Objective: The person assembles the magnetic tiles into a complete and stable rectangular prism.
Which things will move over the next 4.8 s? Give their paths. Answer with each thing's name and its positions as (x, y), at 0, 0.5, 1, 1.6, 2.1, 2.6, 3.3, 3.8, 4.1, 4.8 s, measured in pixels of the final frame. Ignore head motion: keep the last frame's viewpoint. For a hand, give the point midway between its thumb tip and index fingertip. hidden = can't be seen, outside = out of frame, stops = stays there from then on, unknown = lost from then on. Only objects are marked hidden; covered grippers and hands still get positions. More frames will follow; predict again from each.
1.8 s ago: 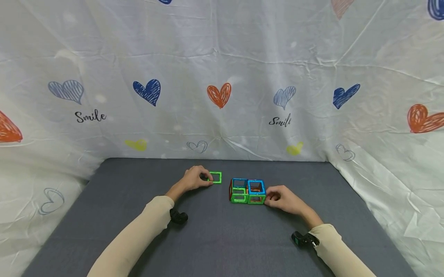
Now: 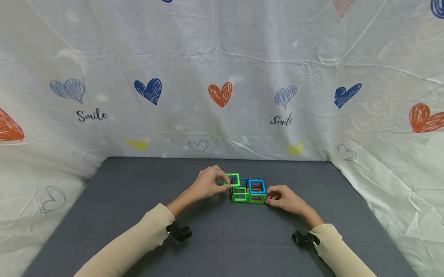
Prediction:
green square magnetic tile: (232, 180) (241, 183) stops
left hand: (228, 187) (238, 191) (238, 191) (236, 184) (237, 185) (238, 182) (238, 182) (238, 187) stops
right hand: (263, 202) (263, 202) (264, 202) (267, 189) (263, 184) (260, 182) (260, 183) (259, 193) stops

